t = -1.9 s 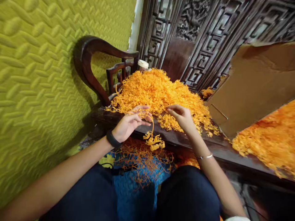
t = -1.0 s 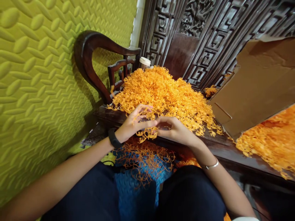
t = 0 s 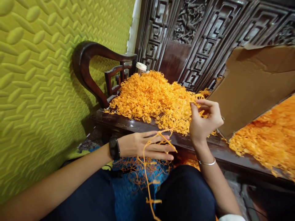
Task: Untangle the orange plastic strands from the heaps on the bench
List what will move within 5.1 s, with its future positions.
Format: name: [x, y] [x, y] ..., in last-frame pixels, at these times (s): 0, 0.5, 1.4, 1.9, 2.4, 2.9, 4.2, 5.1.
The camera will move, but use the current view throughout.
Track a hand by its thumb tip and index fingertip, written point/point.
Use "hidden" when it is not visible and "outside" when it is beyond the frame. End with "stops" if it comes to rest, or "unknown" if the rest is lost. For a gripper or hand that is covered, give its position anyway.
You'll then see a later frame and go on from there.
orange plastic branched strand: [159, 136] [161, 136] [136, 136] [145, 147] [149, 149] [139, 150] [144, 130] [139, 130]
left hand: [151, 152]/[172, 165] [144, 157]/[154, 156] [154, 126]/[151, 134] [161, 145]/[153, 153] [160, 152]/[148, 155] [150, 148]/[138, 154] [156, 125]/[152, 146] [140, 113]/[150, 108]
right hand: [194, 104]/[196, 103] [207, 105]/[211, 104] [155, 129]/[157, 128] [162, 145]/[163, 144] [164, 150]/[164, 148] [170, 156]/[173, 155] [165, 111]/[161, 113] [156, 115]/[155, 119]

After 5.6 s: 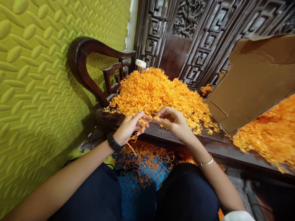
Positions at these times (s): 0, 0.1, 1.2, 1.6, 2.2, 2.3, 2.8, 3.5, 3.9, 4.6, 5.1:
left hand: [145, 112]/[151, 119] [147, 113]/[151, 122] [142, 110]/[151, 114] [144, 112]/[156, 103] [145, 113]/[156, 116] [145, 115]/[154, 121] [148, 115]/[154, 124] [144, 116]/[149, 126] [146, 119]/[152, 128] [153, 121]/[152, 140] [151, 115]/[149, 132]
right hand: [155, 120]/[157, 120] [156, 118]/[159, 118] [168, 107]/[170, 104] [154, 120]/[148, 117] [155, 123]/[157, 123] [158, 123]/[158, 119] [162, 116]/[161, 116] [168, 106]/[168, 104] [164, 106]/[163, 101] [159, 110]/[158, 111] [161, 99]/[160, 100]

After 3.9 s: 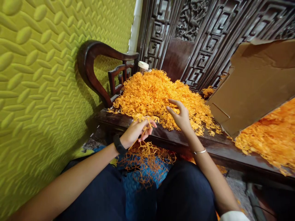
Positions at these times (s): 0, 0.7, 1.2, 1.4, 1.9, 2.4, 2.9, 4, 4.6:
orange plastic branched strand: [143, 126] [149, 131] [149, 129] [146, 135] [151, 130] [159, 131] [159, 131] [164, 131] [164, 132]
left hand: [151, 120]/[157, 128] [158, 122]/[156, 141] [155, 116]/[153, 132] [153, 121]/[149, 138] [155, 128]/[143, 139] [162, 132]/[150, 144] [161, 132]/[153, 148] [167, 133]/[155, 144] [165, 133]/[156, 147]
right hand: [168, 107]/[167, 102] [164, 111]/[163, 112] [165, 101]/[164, 102] [182, 98]/[179, 98] [160, 123]/[154, 114] [167, 125]/[164, 123] [186, 105]/[185, 106] [169, 122]/[169, 124] [187, 104]/[186, 105]

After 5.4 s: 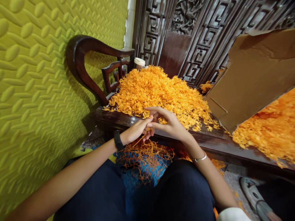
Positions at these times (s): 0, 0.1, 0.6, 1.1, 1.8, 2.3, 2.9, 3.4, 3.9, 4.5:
orange plastic branched strand: [144, 134] [143, 135] [144, 137] [148, 139] hidden hidden hidden hidden hidden hidden
left hand: [153, 117]/[153, 133] [154, 117]/[155, 131] [152, 117]/[160, 135] [153, 140]/[149, 146] [140, 151]/[144, 149] [146, 156]/[147, 153] [171, 150]/[169, 152] [179, 144]/[175, 148] [230, 182]/[229, 176] [223, 149]/[212, 155]
right hand: [150, 127]/[145, 112] [149, 124]/[147, 118] [148, 122]/[152, 121] [164, 124]/[165, 126] [192, 179]/[194, 182] [190, 160]/[191, 158] [202, 178]/[200, 172] [220, 177]/[214, 176] [236, 169]/[238, 172] [204, 181]/[207, 171]

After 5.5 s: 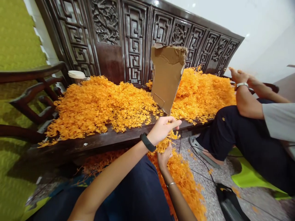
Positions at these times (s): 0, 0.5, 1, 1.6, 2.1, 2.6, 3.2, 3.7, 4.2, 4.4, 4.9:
orange plastic branched strand: [166, 139] [133, 161] [114, 137] [89, 147] [90, 153] [94, 155] [94, 158] [87, 161] [86, 163] [84, 165] [86, 166]
left hand: [183, 120]/[178, 129] [146, 84]/[144, 102] [107, 105]/[111, 110] [84, 119]/[89, 118] [83, 129]/[91, 122] [96, 129]/[96, 130] [93, 134]/[94, 138] [97, 138]/[99, 138] [91, 137]/[94, 142] [93, 139]/[95, 144] [89, 140]/[94, 143]

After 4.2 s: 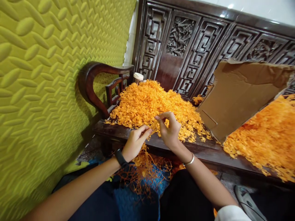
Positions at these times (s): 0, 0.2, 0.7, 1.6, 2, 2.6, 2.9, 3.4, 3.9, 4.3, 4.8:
orange plastic branched strand: [144, 153] [143, 155] [142, 156] [143, 155] [141, 155] [143, 157] [143, 163] [141, 152] [144, 151] [148, 151] [146, 148]
left hand: [153, 130]/[151, 136] [154, 133]/[152, 139] [149, 133]/[150, 137] [152, 131]/[152, 134] [151, 130]/[149, 134] [152, 127]/[152, 133] [151, 133]/[150, 139] [144, 126]/[145, 128] [149, 126]/[151, 129] [146, 128]/[150, 131] [151, 130]/[150, 120]
right hand: [158, 118]/[160, 121] [156, 119]/[157, 123] [150, 129]/[150, 126] [169, 111]/[171, 109] [156, 123]/[155, 122] [153, 121]/[157, 122] [174, 106]/[178, 108] [166, 111]/[163, 109] [152, 124]/[154, 128] [169, 111]/[172, 106] [150, 130]/[152, 131]

